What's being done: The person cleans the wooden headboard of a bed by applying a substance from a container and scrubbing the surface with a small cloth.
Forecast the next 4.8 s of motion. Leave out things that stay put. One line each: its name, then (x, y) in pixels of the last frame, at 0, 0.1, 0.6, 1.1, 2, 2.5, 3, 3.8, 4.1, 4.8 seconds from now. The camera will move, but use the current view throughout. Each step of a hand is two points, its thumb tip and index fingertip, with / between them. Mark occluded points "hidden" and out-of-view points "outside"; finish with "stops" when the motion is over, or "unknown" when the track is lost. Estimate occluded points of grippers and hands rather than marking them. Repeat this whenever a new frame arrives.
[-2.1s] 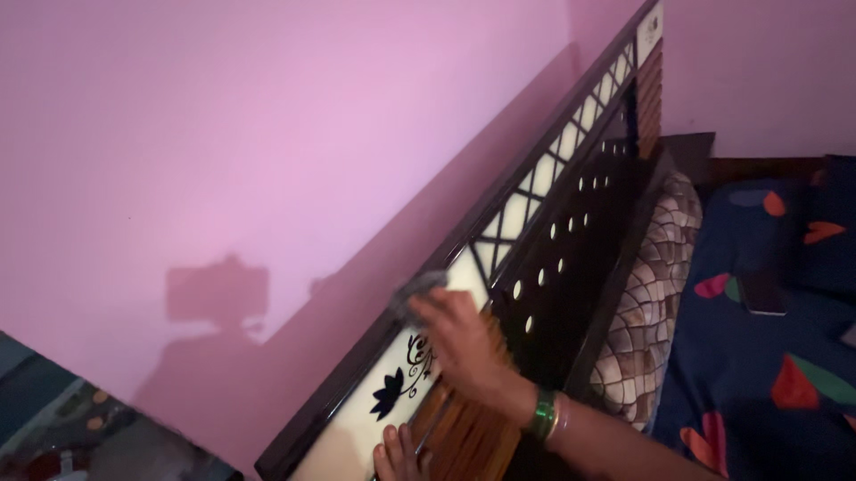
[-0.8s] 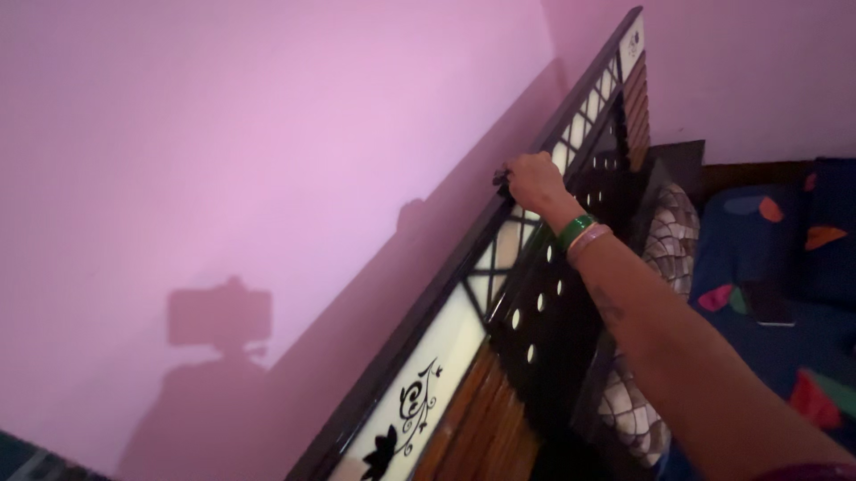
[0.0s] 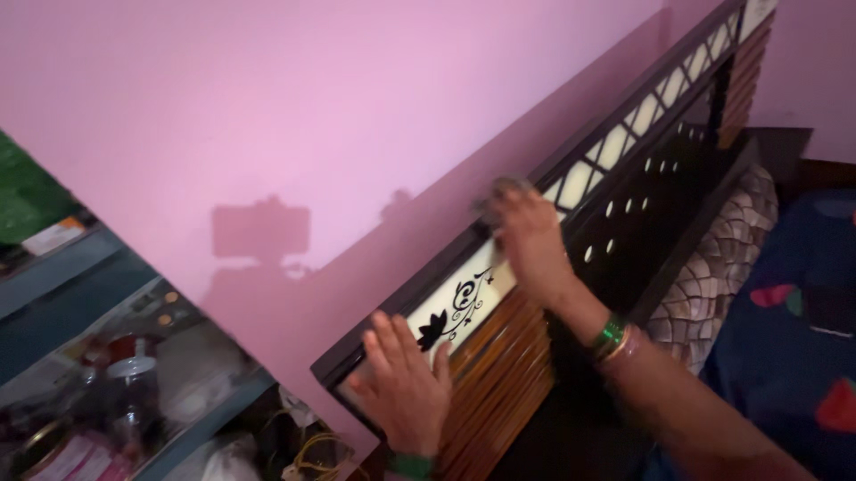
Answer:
small dark grey cloth: (498, 202) (514, 201) (455, 251) (347, 325) (502, 265) (450, 370) (497, 334) (490, 375) (487, 395) (445, 440)
left hand: (449, 345)/(398, 315) (427, 336)/(372, 314) (439, 374)/(375, 340) (420, 364)/(367, 347) (442, 382)/(366, 350) (438, 376)/(360, 352) (441, 374)/(363, 350) (431, 374)/(383, 356) (426, 376)/(381, 361) (428, 367)/(382, 351)
right hand: (499, 242)/(474, 223) (505, 219)/(504, 186) (465, 275)/(453, 251) (357, 341)/(349, 330) (500, 266)/(499, 261) (450, 403)/(444, 372) (488, 350)/(500, 319) (487, 393)/(493, 368) (492, 405)/(490, 389) outside/(431, 447)

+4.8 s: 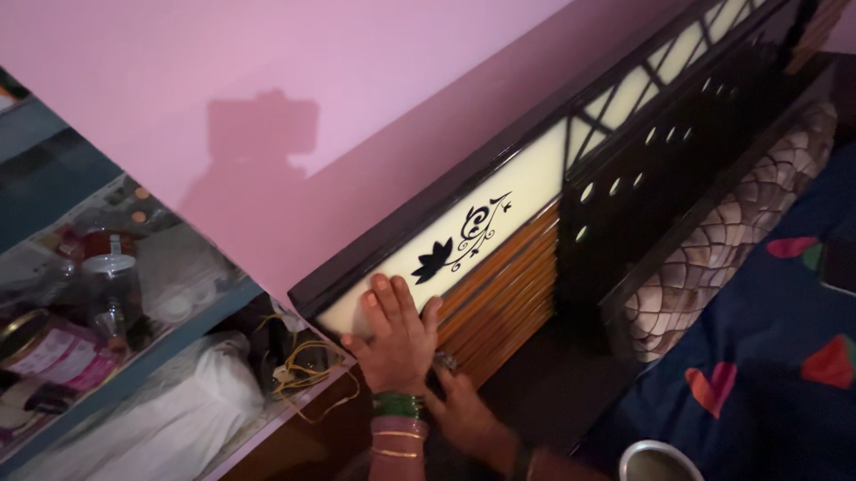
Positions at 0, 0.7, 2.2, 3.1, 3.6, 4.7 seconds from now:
small dark grey cloth: (443, 366) (467, 364) (536, 310) (532, 324) (543, 299) (540, 342)
left hand: (437, 297)/(391, 277) (436, 299)/(397, 281) (443, 304)/(396, 275) (441, 305)/(405, 278) (461, 354)/(449, 322) (456, 353)/(450, 331)
right hand: (429, 405)/(429, 371) (471, 374)/(481, 352) (555, 317)/(540, 312) (518, 335)/(527, 323) (532, 314)/(549, 295) (530, 372)/(530, 352)

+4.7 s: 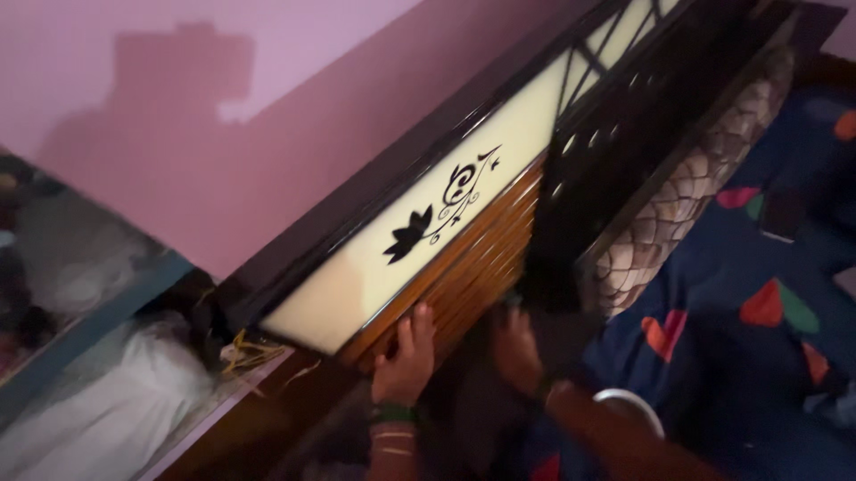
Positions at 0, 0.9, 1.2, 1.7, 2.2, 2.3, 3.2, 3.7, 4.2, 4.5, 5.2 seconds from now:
small dark grey cloth: (510, 306) (556, 304) (550, 312) (554, 321) (559, 332) (548, 350) (611, 423) (609, 421) (603, 409) (604, 407) (609, 401)
left hand: (429, 325)/(424, 302) (426, 324)/(421, 303) (425, 326)/(420, 302) (427, 326)/(423, 304) (425, 327)/(421, 304) (425, 326)/(424, 303) (427, 330)/(425, 304) (443, 323)/(434, 295) (586, 424)/(575, 380) (573, 421)/(559, 375) (586, 428)/(574, 384)
right hand: (500, 336)/(500, 316) (547, 337)/(545, 314) (536, 344)/(538, 332) (474, 401)/(460, 382) (566, 352)/(555, 328) (536, 382)/(524, 357) (617, 440)/(614, 428) (627, 450)/(619, 442) (592, 426)/(586, 412) (591, 422)/(591, 409) (586, 415)/(586, 401)

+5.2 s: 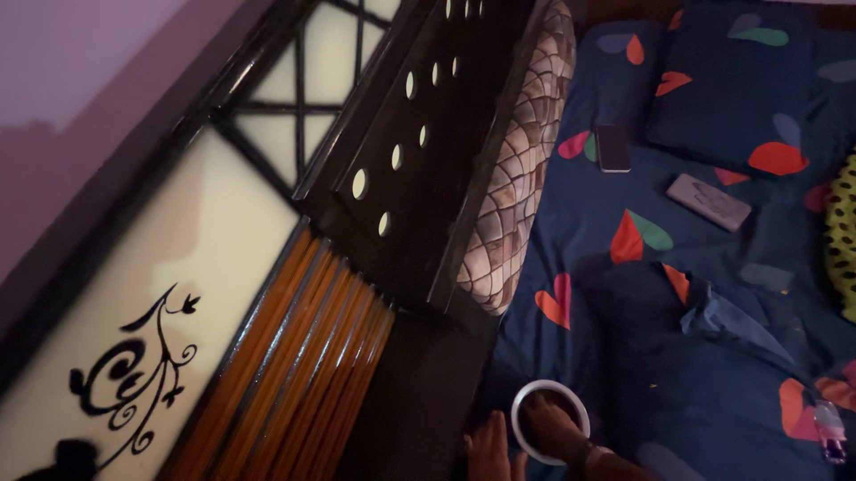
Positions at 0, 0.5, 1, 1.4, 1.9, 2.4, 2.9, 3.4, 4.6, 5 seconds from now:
small dark grey cloth: (542, 405) (553, 422) (552, 427) (551, 427) (552, 431) (552, 435) (553, 439) (557, 431) hidden hidden
left hand: (528, 454)/(499, 408) (547, 406)/(533, 387) (536, 396)/(539, 383) (556, 419)/(560, 400) (546, 423)/(542, 399) (549, 430)/(541, 412) (540, 429)/(537, 414) (559, 423)/(546, 402) (576, 424)/(571, 424) (575, 428)/(569, 428)
right hand: (525, 434)/(521, 416) (542, 428)/(533, 399) (541, 406)/(532, 402) (532, 401)/(525, 399) (532, 406)/(529, 400) (540, 399)/(545, 401) (542, 414)/(532, 410) (540, 395)/(532, 408) (539, 398)/(531, 414) (541, 390)/(532, 409)

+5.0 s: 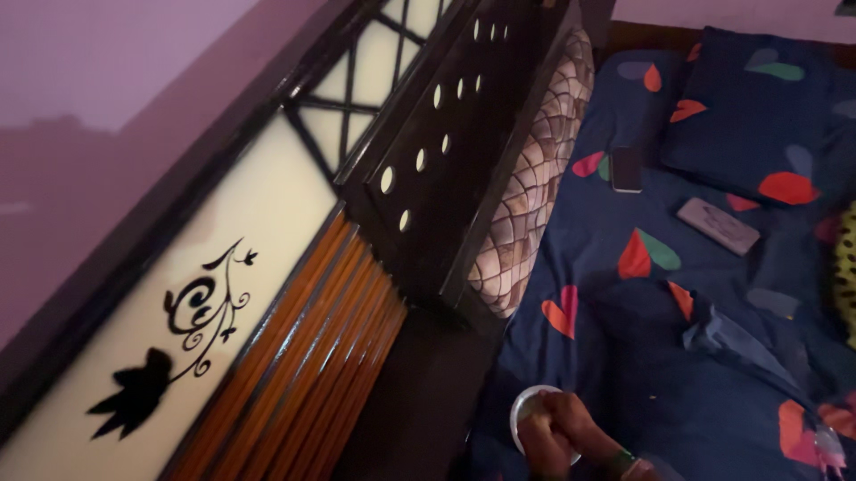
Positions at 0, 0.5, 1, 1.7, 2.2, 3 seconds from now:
small dark grey cloth: hidden (542, 412) (531, 426) (369, 469) (197, 343) (250, 198)
left hand: (571, 423)/(565, 423) (509, 405)/(507, 399) (433, 422)/(440, 409) (326, 457)/(327, 443) outside (162, 428)/(155, 461)
right hand: (541, 387)/(532, 404) (575, 413)/(561, 401) (568, 387)/(559, 379) (375, 453)/(361, 396) (167, 382)/(209, 280) (220, 234)/(287, 159)

